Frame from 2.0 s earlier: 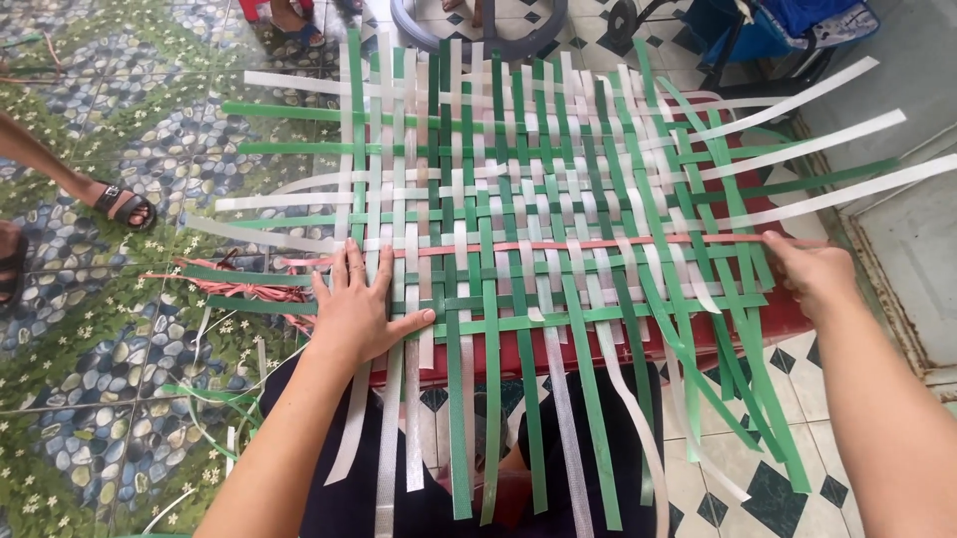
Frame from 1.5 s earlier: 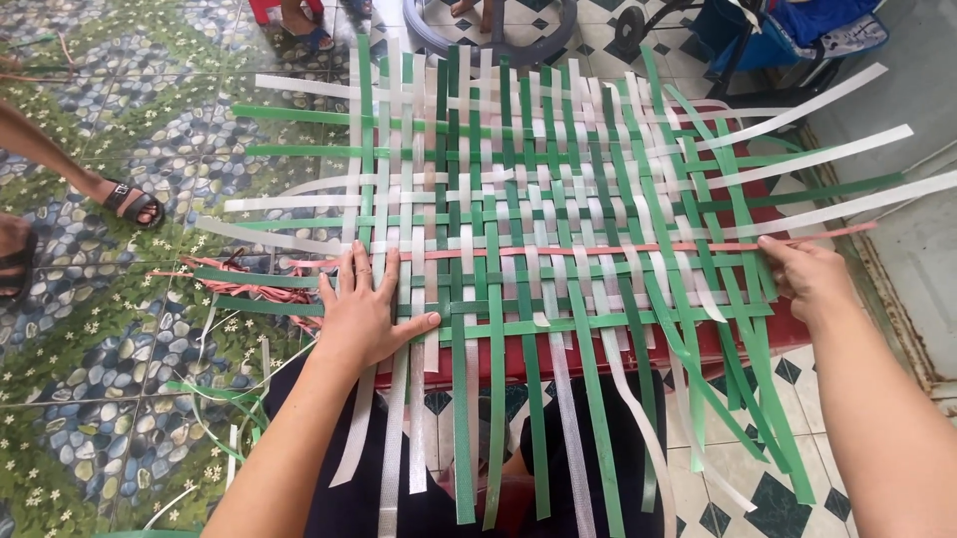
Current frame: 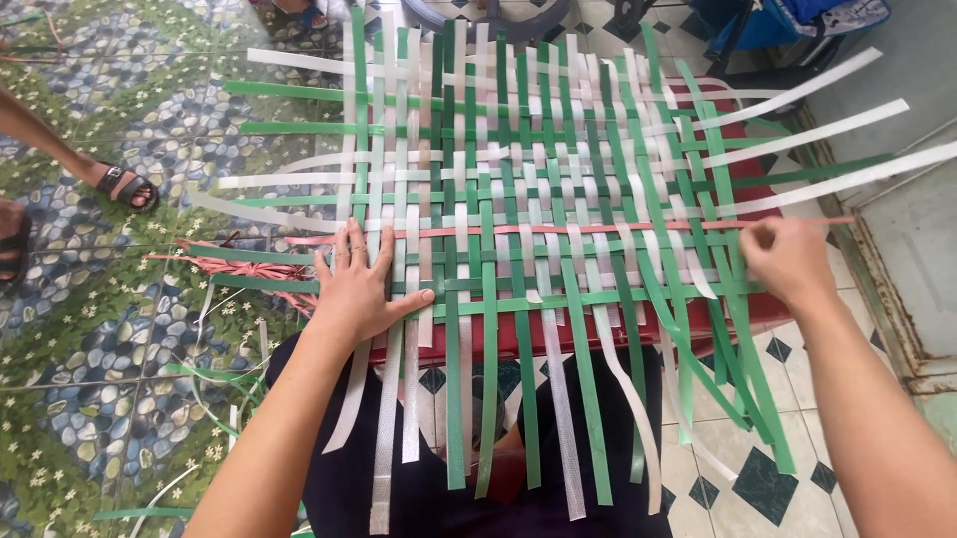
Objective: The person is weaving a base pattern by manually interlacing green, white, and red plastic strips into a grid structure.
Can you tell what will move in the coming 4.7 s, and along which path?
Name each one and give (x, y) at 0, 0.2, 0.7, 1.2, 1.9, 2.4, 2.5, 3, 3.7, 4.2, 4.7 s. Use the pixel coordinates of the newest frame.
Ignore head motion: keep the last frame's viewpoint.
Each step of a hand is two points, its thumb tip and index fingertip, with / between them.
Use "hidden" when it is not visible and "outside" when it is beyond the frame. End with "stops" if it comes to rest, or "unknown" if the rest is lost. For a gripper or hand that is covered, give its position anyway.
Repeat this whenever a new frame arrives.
left hand: (432, 294)/(386, 222) (430, 295)/(385, 223) (431, 294)/(384, 223) (431, 294)/(383, 224) (422, 281)/(389, 226) (443, 299)/(396, 232) (453, 303)/(425, 240) (460, 321)/(449, 269) (461, 316)/(446, 282) (458, 315)/(445, 279) (461, 316)/(444, 269)
right hand: (740, 229)/(742, 237) (709, 172)/(744, 180) (652, 189)/(712, 191) (636, 185)/(712, 190) (611, 219)/(656, 172) (584, 262)/(597, 209) (567, 286)/(567, 225) (554, 314)/(541, 254) (537, 296)/(537, 296) (536, 316)/(526, 306) (534, 346)/(527, 312)

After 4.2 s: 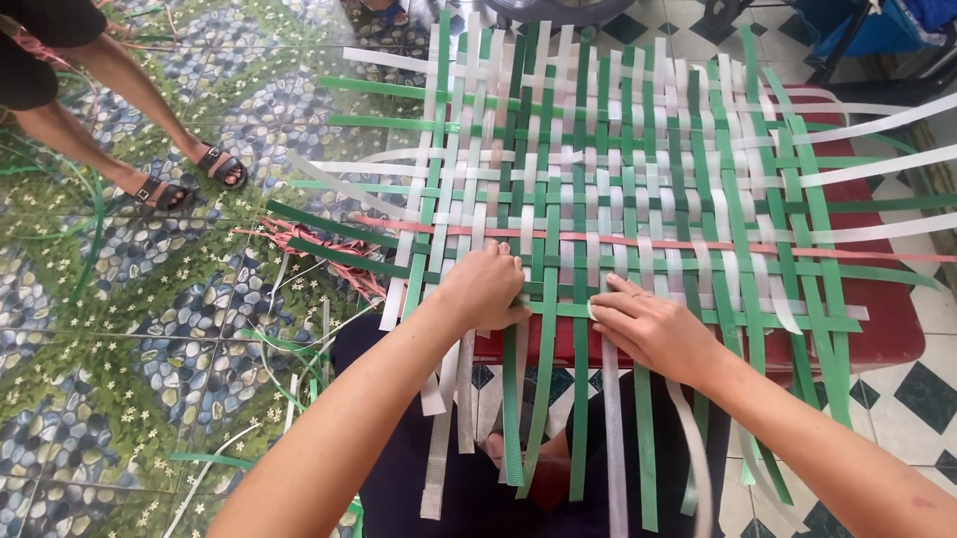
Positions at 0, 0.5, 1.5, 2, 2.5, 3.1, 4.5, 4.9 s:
short green plastic strip: (679, 315) (679, 315) (679, 315) (679, 315) (679, 315) (677, 322) (680, 338) (684, 327)
left hand: (520, 316)/(510, 279) (522, 317)/(509, 268) (523, 318)/(506, 279) (523, 319)/(507, 280) (521, 308)/(510, 271) (555, 296)/(574, 279) (558, 319)/(592, 330) (581, 333)/(594, 312)
right hand: (600, 326)/(591, 314) (597, 356)/(592, 321) (603, 316)/(595, 309) (602, 288)/(599, 287) (612, 304)/(604, 305) (624, 329)/(625, 315) (623, 350)/(628, 334) (624, 336)/(627, 325)

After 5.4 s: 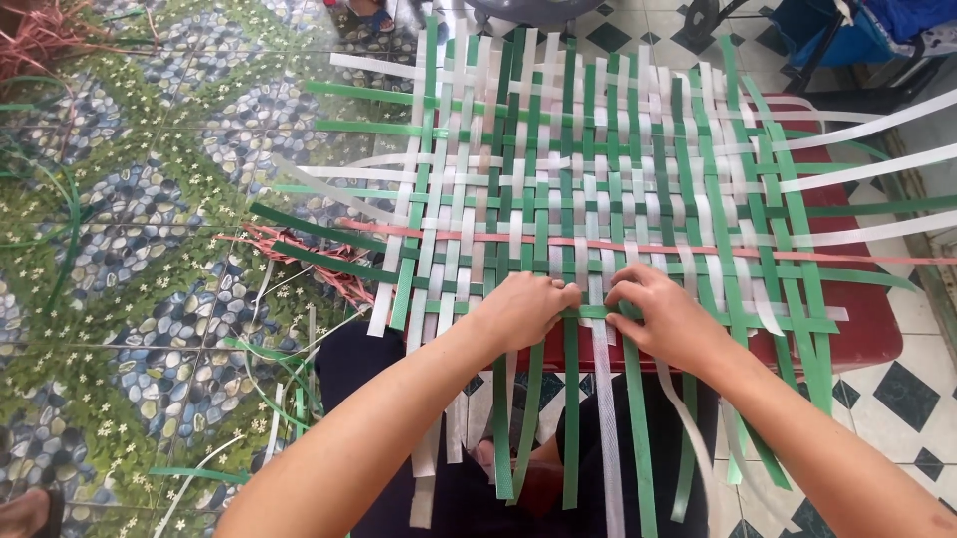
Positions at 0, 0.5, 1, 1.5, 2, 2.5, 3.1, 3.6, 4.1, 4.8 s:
left hand: (554, 315)/(571, 303) (522, 276)/(563, 263) (467, 329)/(485, 277) (459, 319)/(489, 273) (476, 312)/(490, 279) (490, 316)/(491, 281) (489, 307)/(491, 279) (488, 333)/(491, 278) (481, 290)/(490, 276) (460, 315)/(488, 277)
right hand: (613, 320)/(614, 313) (608, 316)/(603, 296) (611, 323)/(597, 285) (610, 317)/(598, 286) (610, 315)/(600, 289) (610, 316)/(599, 290) (611, 319)/(615, 305) (611, 319)/(615, 305) (609, 319)/(612, 304) (642, 328)/(632, 280)

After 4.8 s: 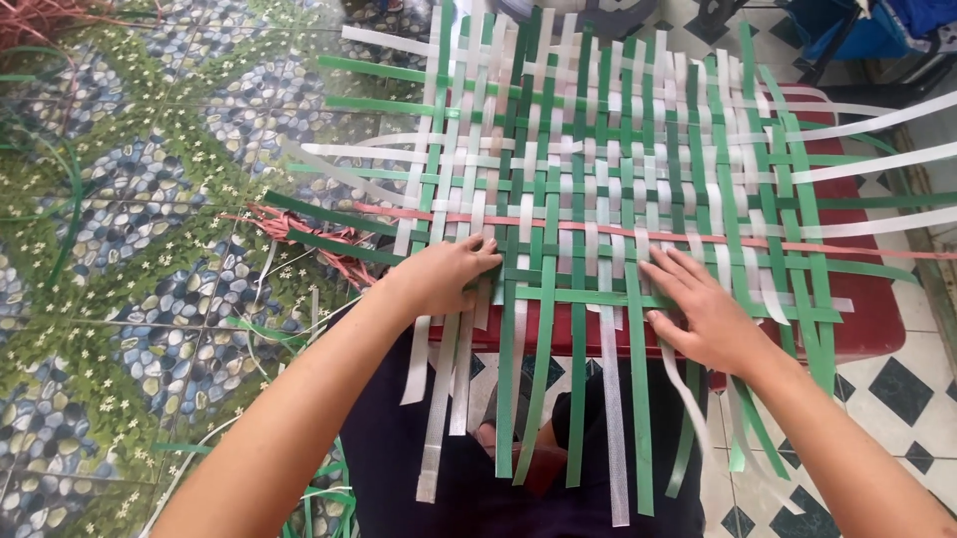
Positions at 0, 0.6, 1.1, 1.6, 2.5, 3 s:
left hand: (470, 298)/(498, 261) (463, 294)/(495, 261) (478, 292)/(480, 253) (480, 298)/(480, 256) stops
right hand: (650, 315)/(642, 267) (647, 309)/(638, 265) (673, 284)/(695, 238) (662, 285)/(706, 233) (662, 287)/(698, 239) (661, 289)/(694, 240)

